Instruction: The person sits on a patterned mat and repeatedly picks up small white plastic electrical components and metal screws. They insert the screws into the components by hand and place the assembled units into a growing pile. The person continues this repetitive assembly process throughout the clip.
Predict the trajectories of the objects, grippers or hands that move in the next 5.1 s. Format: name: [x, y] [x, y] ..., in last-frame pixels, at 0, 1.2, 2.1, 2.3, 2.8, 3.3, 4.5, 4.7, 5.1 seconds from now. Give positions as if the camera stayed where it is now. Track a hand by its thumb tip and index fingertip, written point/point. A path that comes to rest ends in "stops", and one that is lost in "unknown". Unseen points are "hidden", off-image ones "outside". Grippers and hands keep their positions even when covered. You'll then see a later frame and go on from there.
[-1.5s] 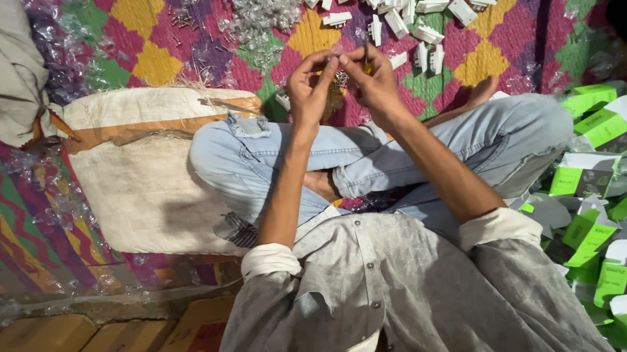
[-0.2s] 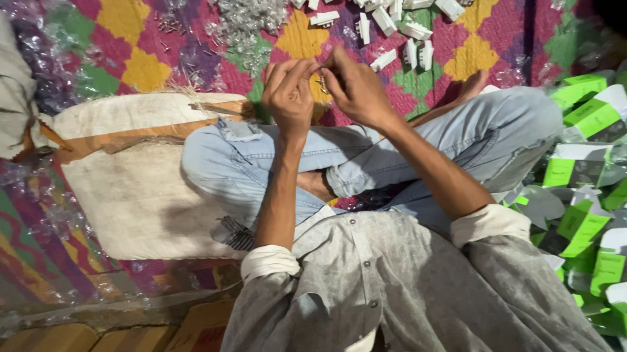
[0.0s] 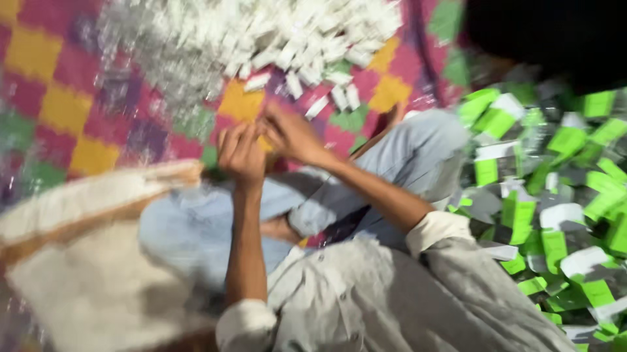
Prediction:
small clear plastic piece: [257, 121] [240, 117] [263, 122] [261, 123] [257, 121] [258, 123] [258, 121] [257, 121] [262, 116]
left hand: [255, 124]/[254, 122] [237, 121]/[233, 114] [258, 121]/[260, 118] [255, 122]/[256, 116] [252, 121]/[250, 119] [255, 121]/[253, 120] [254, 120]/[256, 118] [256, 120]/[259, 118] [262, 118]/[261, 120]

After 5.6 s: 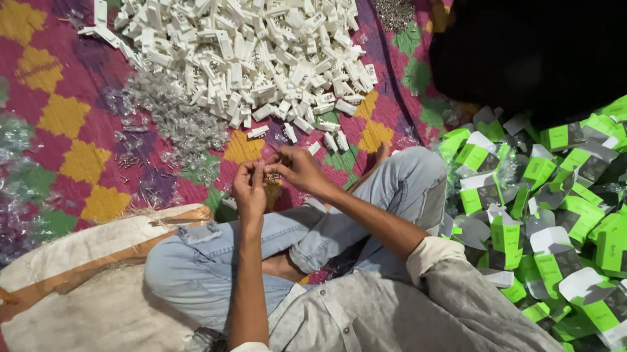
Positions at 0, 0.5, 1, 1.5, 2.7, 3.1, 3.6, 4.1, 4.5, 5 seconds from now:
small yellow-handled screwdriver: [277, 155] [277, 155] [276, 154] [282, 155] [293, 153] [292, 150] [292, 150] [293, 149] [296, 151] [306, 138]
small clear plastic piece: [262, 164] [260, 170] [263, 165] [265, 164] [273, 165] [269, 164] [273, 163] [277, 161] [222, 163] hidden
left hand: [260, 164]/[262, 167] [252, 167]/[256, 167] [262, 165]/[263, 168] [266, 165]/[264, 168] [271, 164]/[269, 167] [269, 164]/[268, 167] [275, 165]/[267, 164] [278, 164]/[266, 162] [224, 165]/[222, 163] [190, 172]/[160, 168]
right hand: [268, 167]/[270, 163] [266, 171]/[264, 158] [271, 167]/[272, 162] [271, 163]/[271, 165] [279, 149]/[279, 155] [278, 153]/[278, 156] [281, 154]/[283, 152] [282, 154]/[277, 150] [290, 160]/[288, 157] [294, 141]/[291, 141]

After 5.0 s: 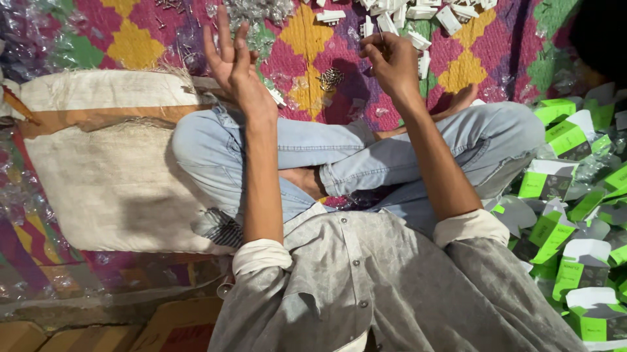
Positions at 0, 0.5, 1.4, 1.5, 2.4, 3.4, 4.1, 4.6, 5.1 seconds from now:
small yellow-handled screwdriver: [383, 46] hidden hidden hidden hidden hidden hidden [357, 55] [352, 63]
small clear plastic piece: hidden hidden [327, 71] [327, 70] [329, 65] [329, 63] [328, 66] [326, 52] [329, 70]
left hand: [239, 41]/[204, 24] [286, 45]/[273, 29] [332, 64]/[326, 63] [332, 62]/[326, 63] [326, 65]/[323, 57] [327, 61]/[324, 57] [316, 65]/[319, 60] [317, 64]/[317, 58] [326, 74]/[327, 68]
right hand: [367, 45]/[363, 43] [362, 38]/[361, 46] [325, 88]/[331, 65] [328, 84]/[331, 69] [350, 61]/[347, 69] [342, 75]/[336, 62] [334, 74]/[337, 69] [348, 63]/[345, 49] [337, 69]/[339, 69]

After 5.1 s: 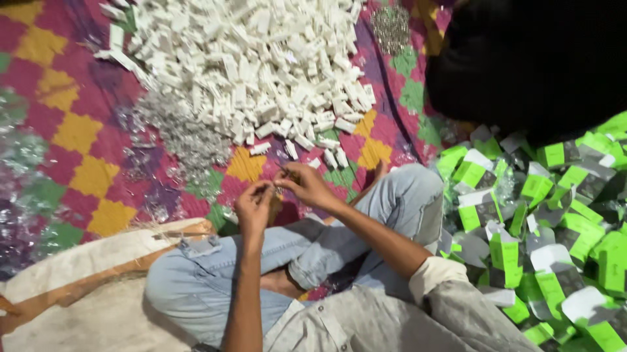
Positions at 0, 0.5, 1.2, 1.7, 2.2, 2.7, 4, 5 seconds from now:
small yellow-handled screwdriver: [288, 174] [295, 168] [287, 176] [299, 167] [292, 170] [316, 158] [302, 176] [301, 173]
small clear plastic piece: [272, 184] [277, 179] [268, 181] [281, 175] [272, 180] [225, 181] [279, 177] [278, 181]
left hand: [271, 188]/[271, 183] [273, 180]/[274, 178] [264, 178]/[265, 175] [280, 180]/[281, 176] [272, 180]/[273, 179] [225, 177]/[224, 173] [278, 180]/[277, 176] [274, 182]/[272, 182]
right hand: [278, 182]/[280, 181] [281, 175]/[281, 176] [277, 184]/[276, 182] [285, 172]/[286, 175] [279, 173]/[280, 177] [299, 161]/[300, 167] [285, 183]/[281, 173] [286, 181]/[284, 177]

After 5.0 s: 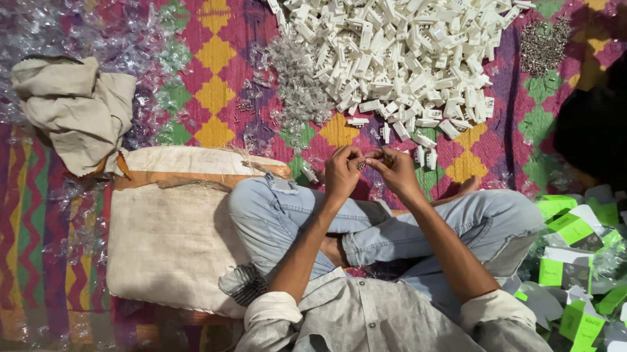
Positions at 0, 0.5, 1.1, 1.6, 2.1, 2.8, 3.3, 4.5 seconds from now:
small yellow-handled screwdriver: [386, 158] [388, 158] [384, 155] hidden hidden [415, 143] [413, 144] [384, 150]
small clear plastic piece: [362, 157] [363, 156] [346, 150] [345, 147] hidden hidden hidden hidden
left hand: [359, 157]/[358, 155] [363, 152]/[350, 150] [343, 148]/[336, 143] [344, 146]/[341, 143] [316, 140]/[287, 126] [344, 157]/[333, 153] [319, 122]/[314, 106] [311, 129]/[310, 126]
right hand: [368, 161]/[367, 156] [370, 160]/[368, 158] [375, 160]/[377, 156] [371, 160]/[372, 157] [372, 156]/[374, 156] [416, 138]/[401, 140] [411, 136]/[398, 138] [377, 151]/[372, 156]

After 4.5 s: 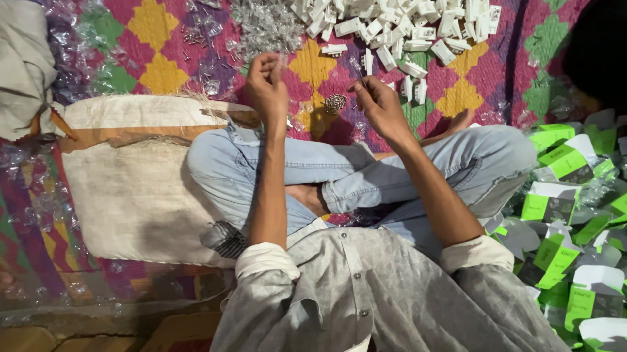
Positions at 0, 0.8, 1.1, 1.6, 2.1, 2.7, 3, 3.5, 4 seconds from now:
small clear plastic piece: [282, 60] [274, 47] [332, 95] [347, 86] [338, 77] [336, 75] [338, 76] [337, 83] [343, 78]
left hand: [279, 62]/[278, 58] [275, 43]/[272, 44] [328, 91]/[324, 91] [348, 88]/[341, 76] [344, 74]/[338, 74] [337, 75]/[333, 68] [338, 78]/[335, 70] [337, 87]/[337, 87] [336, 84]/[341, 83]
right hand: [357, 86]/[353, 92] [355, 81]/[353, 83] [334, 104]/[333, 90] [348, 88]/[349, 86] [358, 72]/[353, 77] [337, 79]/[334, 66] [333, 83]/[330, 76] [333, 81]/[337, 76] [343, 75]/[350, 72]

